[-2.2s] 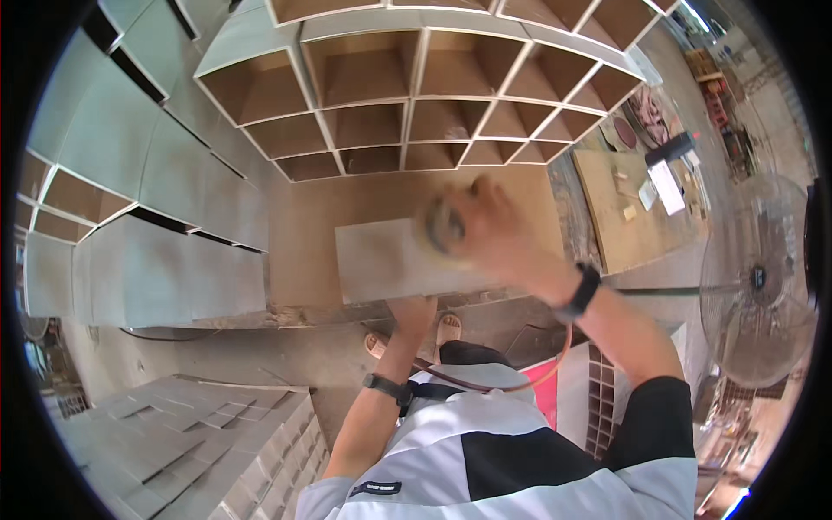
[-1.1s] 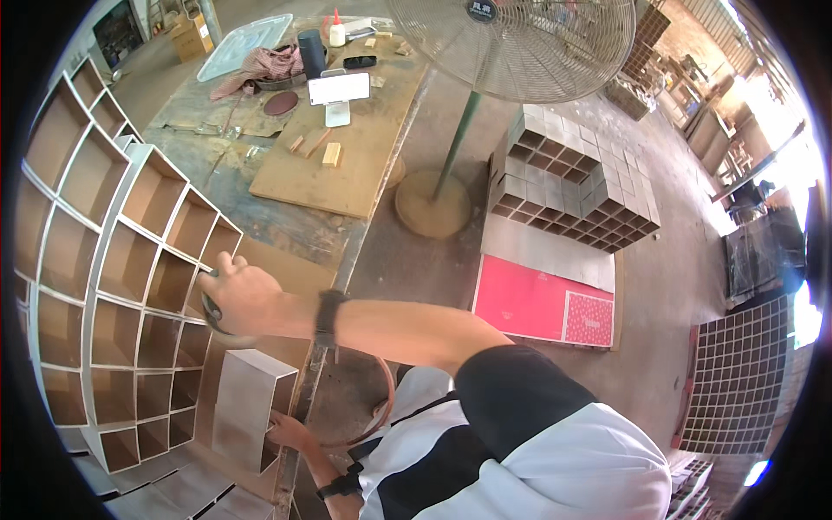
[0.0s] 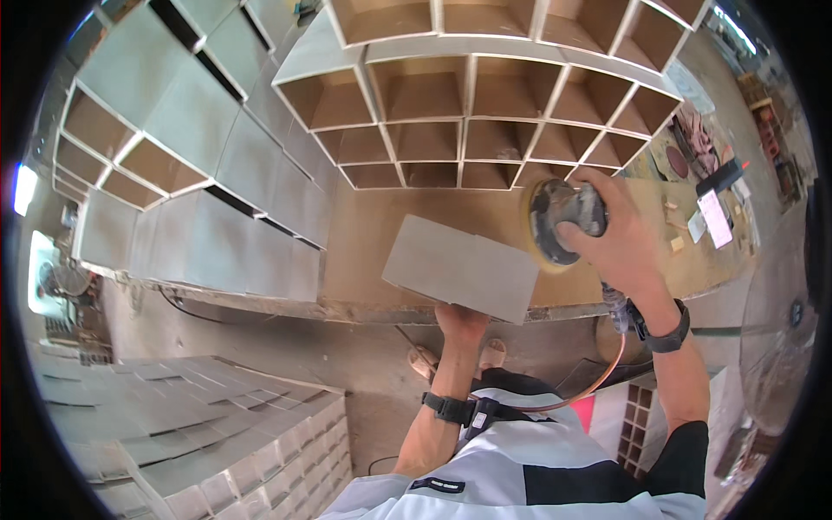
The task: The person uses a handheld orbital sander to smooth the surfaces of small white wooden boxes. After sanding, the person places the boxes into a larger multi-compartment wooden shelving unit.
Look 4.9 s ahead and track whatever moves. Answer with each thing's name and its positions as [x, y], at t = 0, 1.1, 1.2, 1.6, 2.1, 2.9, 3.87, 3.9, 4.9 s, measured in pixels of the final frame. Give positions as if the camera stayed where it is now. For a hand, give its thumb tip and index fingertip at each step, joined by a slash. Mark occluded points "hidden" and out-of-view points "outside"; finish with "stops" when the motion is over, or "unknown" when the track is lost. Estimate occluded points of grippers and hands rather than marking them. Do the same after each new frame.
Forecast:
handheld orbital sander: [563, 221] [418, 262] [464, 224] [491, 283] [505, 243] [610, 237] [645, 269] stops
small white wooden box: [497, 279] [512, 275] [500, 287] [496, 262] [489, 282] [458, 261] [467, 336] [474, 329] [512, 252]
small white wooden box: [424, 256] [424, 248] [434, 259] [436, 260] [414, 249] [380, 231] [416, 250] [426, 248] [419, 247]
left hand: [445, 277]/[460, 259] [451, 283]/[468, 265] [448, 283]/[463, 266] [447, 278]/[466, 260] [432, 278]/[454, 263] [407, 256]/[421, 245] [427, 311]/[429, 294] [432, 308]/[433, 292] [424, 266]/[419, 254]
right hand: [572, 228]/[580, 178] [429, 285]/[419, 246] [466, 230]/[464, 191] [498, 298]/[495, 259] [498, 251]/[504, 226] [611, 248]/[634, 229] [662, 278]/[644, 271] [662, 276]/[644, 269] [662, 283]/[644, 275]

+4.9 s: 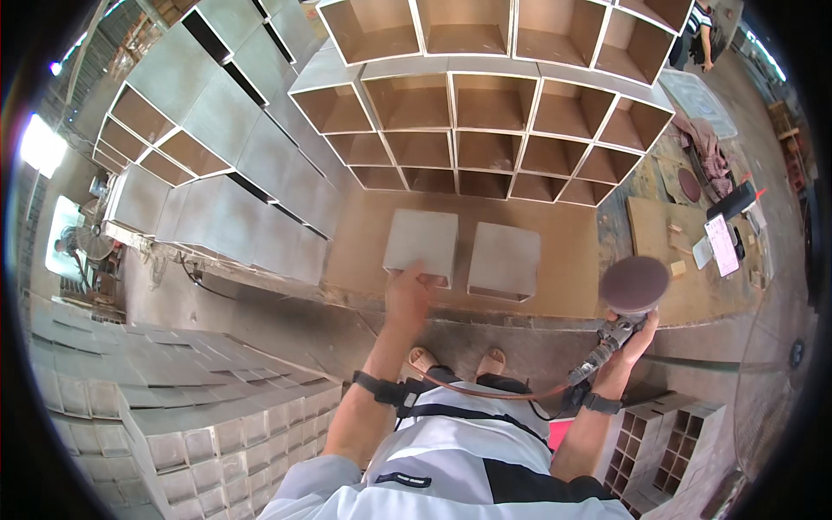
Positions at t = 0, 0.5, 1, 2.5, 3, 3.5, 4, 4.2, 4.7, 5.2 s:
handheld orbital sander: [632, 295] [649, 304] [657, 301] [427, 210] [406, 256] [484, 234] [515, 224] [474, 254] [490, 242] [635, 271]
small white wooden box: [503, 260] [505, 261] [491, 251] [522, 260] [517, 246] [514, 264] [514, 258] [507, 261] [499, 262] [484, 251]
small white wooden box: [421, 247] [423, 247] [423, 247] [452, 255] [435, 241] [447, 255] [448, 253] [441, 255] [433, 252] [418, 248]
left hand: [419, 263]/[418, 252] [517, 284]/[515, 273] [523, 292]/[516, 290] [498, 290]/[489, 261] [486, 283]/[475, 255] [482, 289]/[475, 264] [479, 292]/[473, 271] [473, 286]/[470, 269] [472, 282]/[465, 268] [463, 278]/[456, 276]
right hand: [653, 309]/[635, 298] [666, 314]/[648, 306] [679, 311]/[658, 305] [426, 218]/[421, 182] [414, 245]/[407, 211] [481, 252]/[484, 218] [513, 224]/[518, 188] [488, 259]/[479, 223] [496, 246]/[498, 215] [644, 267]/[660, 256]

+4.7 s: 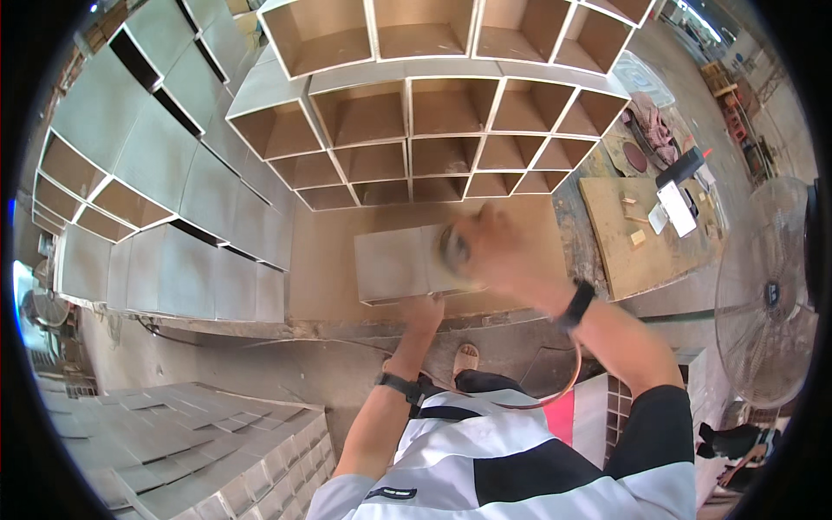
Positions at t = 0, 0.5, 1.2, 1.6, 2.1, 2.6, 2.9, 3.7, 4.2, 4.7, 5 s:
handheld orbital sander: [458, 248] [604, 250] [605, 273] [601, 235] [400, 271] [389, 244] [404, 241] [475, 293] [516, 210] [612, 244] [615, 244]
small white wooden box: [462, 263] [445, 255] [354, 254] [390, 264] [405, 266] [409, 272] [410, 268] [414, 264] [409, 261] [395, 270] [328, 328]
small white wooden box: [393, 265] [377, 264] [424, 288] [467, 277] [481, 280] [479, 284] [481, 282] [480, 271] [478, 274] [470, 300] [368, 373]
left hand: [439, 288]/[429, 276] [429, 286]/[421, 286] [362, 288]/[380, 263] [415, 287]/[423, 267] [438, 282]/[443, 263] [435, 289]/[444, 269] [438, 289]/[445, 270] [434, 283]/[441, 264] [430, 280]/[438, 263] [415, 305]/[427, 284] [346, 366]/[338, 339]
right hand: [465, 251]/[461, 220] [613, 246]/[625, 231] [623, 281]/[605, 274] [622, 221]/[616, 194] [412, 286]/[395, 242] [398, 257]/[386, 215] [411, 248]/[398, 212] [487, 298]/[473, 262] [518, 212]/[523, 177] [642, 254]/[633, 239] [614, 234]/[587, 220]

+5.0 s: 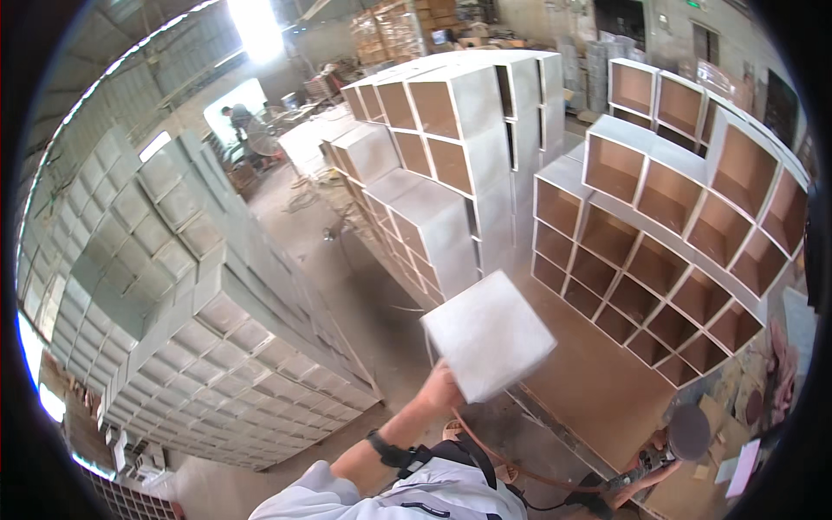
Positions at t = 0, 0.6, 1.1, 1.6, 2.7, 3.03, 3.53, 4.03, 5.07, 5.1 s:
handheld orbital sander: [684, 438] [667, 400] [655, 432] [663, 439] [671, 511] [678, 494] [694, 397] [585, 344] [539, 343] [551, 334]
small white wooden box: [489, 333] [382, 182] [412, 177] stops
small white wooden box: [478, 378] [328, 163] [370, 158] [381, 150] stops
small white wooden box: [741, 159] [741, 159] [741, 159] [741, 159] [712, 152] [685, 154] [541, 366] [551, 372] [542, 381] [540, 381]
small white wooden box: [788, 205] [788, 205] [788, 205] [788, 205] [771, 195] [761, 237] [585, 395] [598, 409] stops
left hand: [471, 363]/[481, 348] [350, 200]/[355, 201] [393, 181]/[392, 185] [360, 191]/[350, 175] [754, 178]/[737, 169] [719, 218]/[706, 213] [553, 406]/[557, 394] [562, 418]/[570, 397] [558, 422]/[569, 401] [555, 423]/[565, 403]
right hand: [689, 428]/[681, 408] [670, 419]/[665, 399] [654, 453]/[656, 428] [664, 459]/[657, 434] outside/[676, 511] [680, 508]/[682, 491] [713, 396]/[718, 373] [582, 354]/[599, 321] [547, 346]/[558, 322] [550, 341]/[562, 318]

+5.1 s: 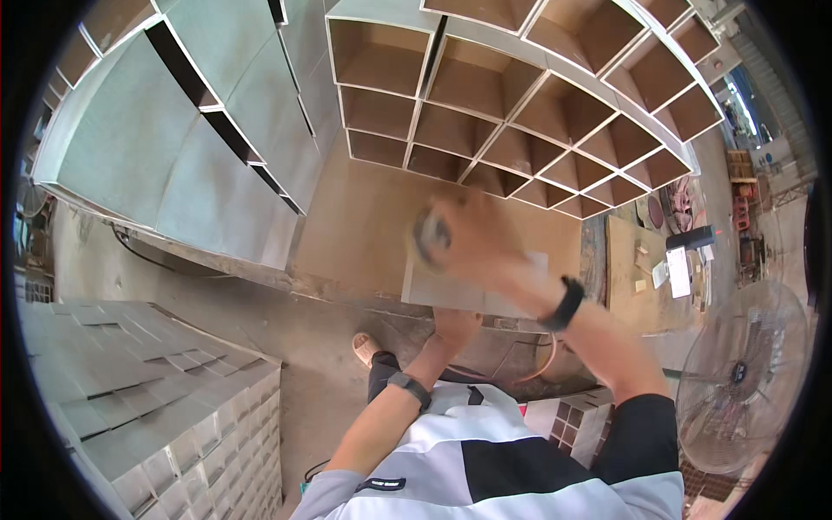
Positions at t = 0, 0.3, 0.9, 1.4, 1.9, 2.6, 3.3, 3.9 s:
handheld orbital sander: [435, 235] [439, 230] [524, 243] [525, 282] [480, 271] [588, 254] [615, 302] [431, 261]
small white wooden box: [435, 278] [440, 272] [436, 270] [436, 269] [438, 268] [432, 263] [446, 274] [500, 272]
small white wooden box: [514, 283] [511, 281] [506, 286] [505, 280] [510, 281] [503, 278] [454, 222] [424, 244]
left hand: [476, 309]/[475, 284] [474, 304]/[473, 277] [469, 301]/[467, 279] [471, 302]/[471, 276] [479, 300]/[468, 271] [467, 300]/[466, 279] [443, 265]/[446, 256] [438, 269]/[458, 249]
right hand: [440, 247]/[438, 207] [450, 242]/[442, 202] [524, 249]/[533, 209] [526, 294]/[534, 259] [494, 284]/[487, 250] [590, 253]/[608, 228] [616, 307]/[633, 290] [441, 269]/[440, 225]

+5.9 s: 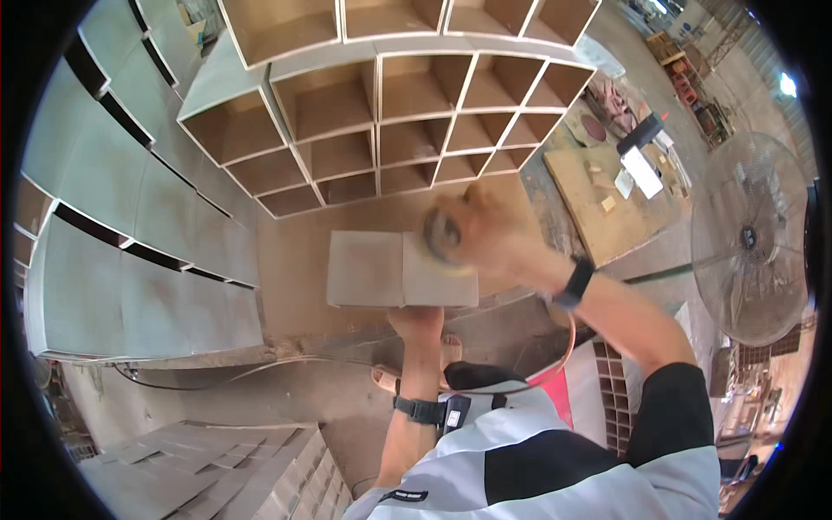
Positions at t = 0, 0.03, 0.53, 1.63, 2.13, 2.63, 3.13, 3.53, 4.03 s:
handheld orbital sander: [446, 234] [437, 251] [515, 196] [564, 258] [564, 261] [582, 260] [579, 254] [585, 218] [420, 228]
small white wooden box: [441, 276] [443, 276] [436, 264] [404, 272] [404, 272] [416, 258] [391, 252] [405, 252] [455, 255]
small white wooden box: [365, 269] [367, 269] [363, 266] [337, 258] [329, 264] [329, 264] [329, 264] [333, 264] [377, 275]
left hand: [395, 280]/[405, 260] [395, 279]/[405, 260] [387, 282]/[410, 267] [315, 273]/[317, 259] [317, 325]/[318, 321] [464, 277]/[452, 266] [435, 283]/[427, 272] [385, 287]/[355, 271] [430, 298]/[416, 277]
right hand: [447, 254]/[435, 221] [449, 258]/[436, 226] [515, 194]/[528, 152] [589, 263]/[564, 258] [591, 267]/[566, 260] [606, 263]/[583, 256] [604, 257]/[581, 251] [608, 222]/[590, 214] [431, 232]/[410, 178]

